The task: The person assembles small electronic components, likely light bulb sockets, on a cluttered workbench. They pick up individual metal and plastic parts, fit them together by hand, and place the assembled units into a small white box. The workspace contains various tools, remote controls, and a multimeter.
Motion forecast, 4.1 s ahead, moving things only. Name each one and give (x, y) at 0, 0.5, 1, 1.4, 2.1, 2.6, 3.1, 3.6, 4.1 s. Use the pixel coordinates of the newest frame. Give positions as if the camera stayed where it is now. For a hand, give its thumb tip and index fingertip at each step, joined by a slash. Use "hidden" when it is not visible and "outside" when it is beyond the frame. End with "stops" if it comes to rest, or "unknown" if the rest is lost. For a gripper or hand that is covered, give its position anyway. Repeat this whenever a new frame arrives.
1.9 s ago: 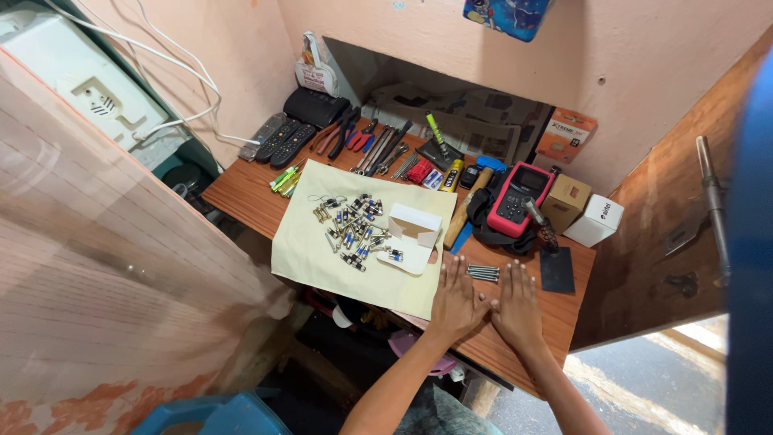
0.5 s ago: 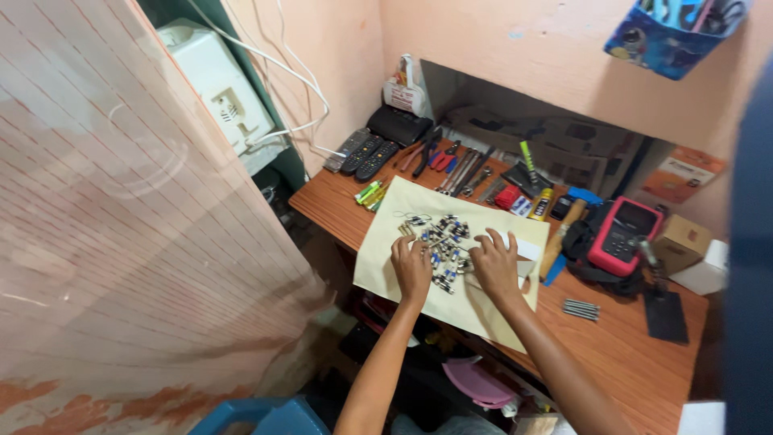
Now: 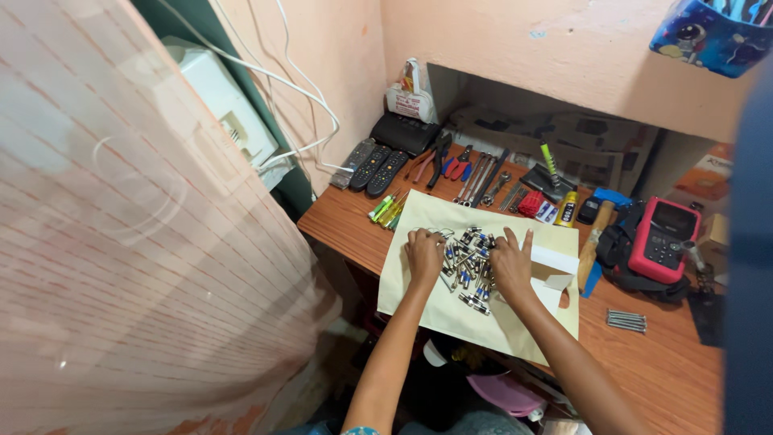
long steel screw: hidden hidden (492, 265) (498, 274) (618, 347) (637, 353) (655, 357) (653, 358) hidden
long steel screw: hidden hidden hidden hidden (507, 268) (594, 345) (638, 353) (631, 336) (634, 338)
left hand: (443, 247)/(444, 242) (448, 257)/(446, 245) (446, 252)/(441, 240) (451, 244)/(442, 240) (524, 263)/(519, 265) (610, 353)/(600, 346) (637, 355)/(637, 345) (619, 338)/(618, 334) (617, 337)/(614, 329)
right hand: (499, 257)/(498, 261) (493, 256)/(494, 253) (492, 270)/(494, 265) (499, 277)/(502, 272) (631, 351)/(630, 342) (658, 360)/(663, 346) (674, 353)/(669, 348) (670, 352)/(670, 346) (652, 367)/(653, 362)

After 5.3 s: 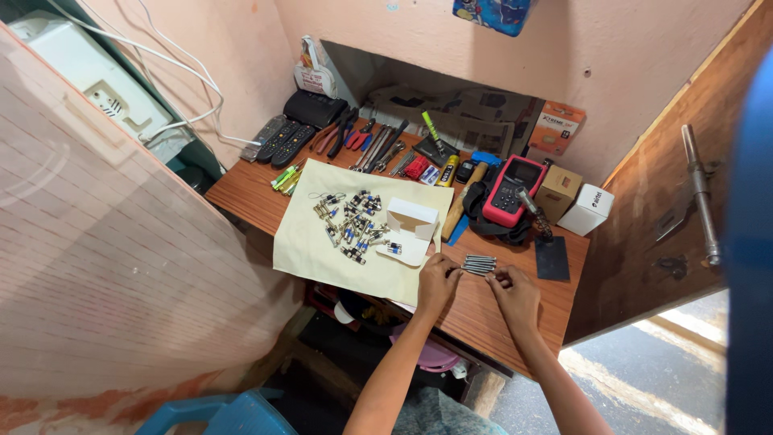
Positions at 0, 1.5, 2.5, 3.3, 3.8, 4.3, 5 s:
long steel screw: hidden hidden hidden (307, 219) (307, 214) (305, 214) (456, 287)
long steel screw: hidden hidden hidden hidden hidden (386, 178) (506, 294)
left hand: (461, 271)/(457, 266) (485, 285)/(456, 244) (383, 238)/(370, 221) (317, 225)/(320, 218) (315, 212)/(315, 213) (316, 216)/(317, 215) (453, 281)/(451, 274)
right hand: (489, 277)/(497, 274) (476, 287)/(500, 252) (409, 259)/(409, 242) (365, 205)/(365, 200) (360, 211)/(364, 208) (387, 187)/(390, 181) (518, 303)/(522, 297)

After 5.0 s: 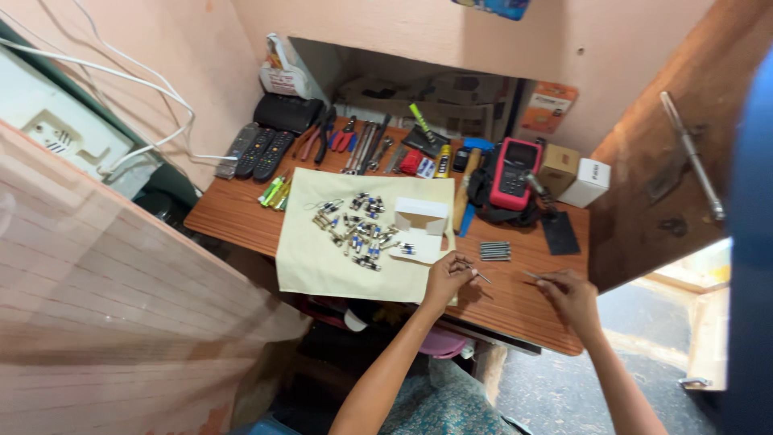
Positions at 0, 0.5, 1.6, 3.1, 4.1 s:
long steel screw: (481, 277) (494, 268) (498, 261) (503, 255) (503, 255)
long steel screw: (530, 275) (516, 269) (499, 265) (503, 259) (503, 259)
left hand: (474, 271)/(471, 263) (489, 270)/(483, 265) (485, 262)/(481, 254) (432, 260)/(421, 242) (331, 230)/(315, 205)
right hand: (542, 283)/(544, 276) (528, 278)/(530, 270) (511, 267)/(519, 258) (471, 269)/(468, 256) (377, 241)/(367, 217)

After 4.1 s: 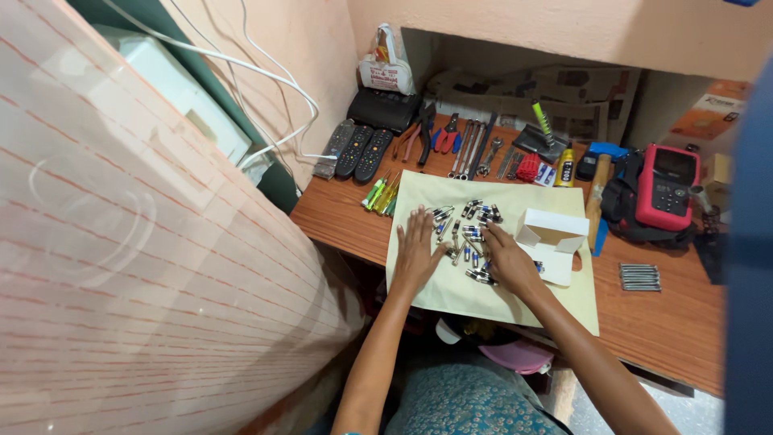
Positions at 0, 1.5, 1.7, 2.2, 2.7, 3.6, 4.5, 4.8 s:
long steel screw: hidden hidden hidden (603, 286) (660, 314) (669, 312) (653, 313) (651, 306)
left hand: (447, 240)/(429, 211) (435, 234)/(435, 211) (458, 234)/(455, 213) (596, 290)/(596, 282) (652, 315)/(640, 306) (667, 321)/(663, 314) (644, 311)/(642, 298) (646, 305)/(638, 287)
right hand: (494, 256)/(484, 229) (470, 204)/(467, 199) (496, 210)/(495, 204) (619, 297)/(619, 291) (675, 322)/(677, 316) (673, 315)/(682, 299) (667, 325)/(672, 317) (664, 311)/(683, 297)

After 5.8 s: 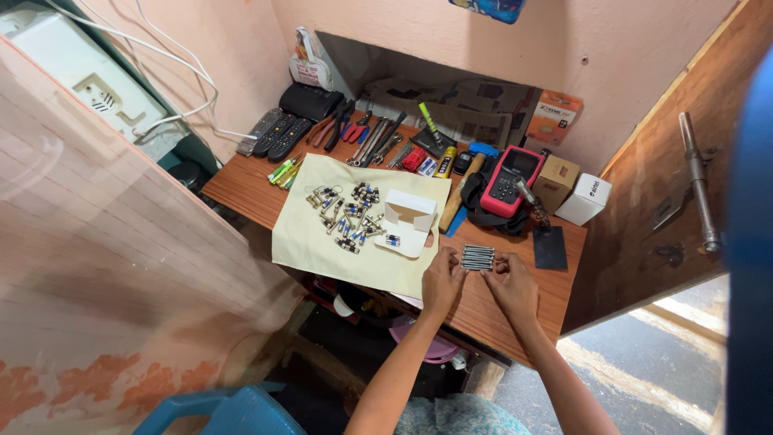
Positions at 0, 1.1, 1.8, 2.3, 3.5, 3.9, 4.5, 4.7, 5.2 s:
thin wire tie: hidden (310, 187) (310, 187) hidden (360, 216) (432, 230) hidden hidden hidden
left hand: (466, 270)/(454, 253) (367, 245)/(354, 230) (321, 218)/(316, 201) (345, 189)/(347, 188) (365, 217)/(363, 216) (432, 226)/(429, 225) (478, 285)/(482, 244) (478, 281)/(478, 238) (479, 278)/(475, 244)
right hand: (483, 272)/(500, 260) (409, 278)/(407, 266) (347, 237)/(353, 216) (344, 237)/(351, 220) (378, 224)/(375, 228) (453, 217)/(458, 192) (520, 252)/(512, 242) (510, 264)/(512, 241) (491, 272)/(487, 245)

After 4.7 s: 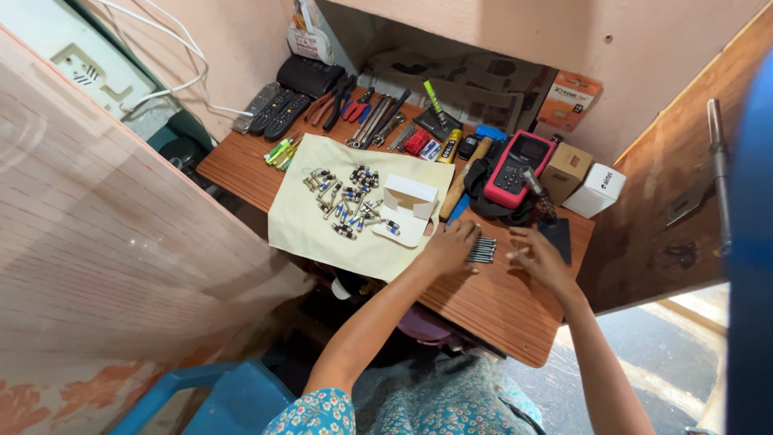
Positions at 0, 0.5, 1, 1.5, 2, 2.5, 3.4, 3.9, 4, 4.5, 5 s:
bunch of long steel screws: (482, 250) (482, 248) (487, 249) (490, 247) (490, 244) (470, 220) (489, 244) (481, 231) (478, 228) (484, 224) (483, 249)
left hand: (473, 271)/(476, 227) (476, 268)/(473, 232) (471, 251)/(470, 242) (475, 248)/(473, 242) (477, 252)/(474, 245) (469, 236)/(475, 235) (479, 256)/(482, 235) (474, 242)/(477, 238) (474, 239)/(475, 239) (482, 235)/(489, 241) (478, 264)/(484, 244)
right hand: (508, 255)/(511, 231) (487, 263)/(485, 235) (482, 260)/(486, 240) (485, 260)/(488, 238) (492, 258)/(489, 229) (516, 204)/(506, 176) (481, 248)/(481, 239) (496, 224)/(480, 216) (509, 219)/(488, 207) (475, 225)/(470, 201) (476, 253)/(475, 232)

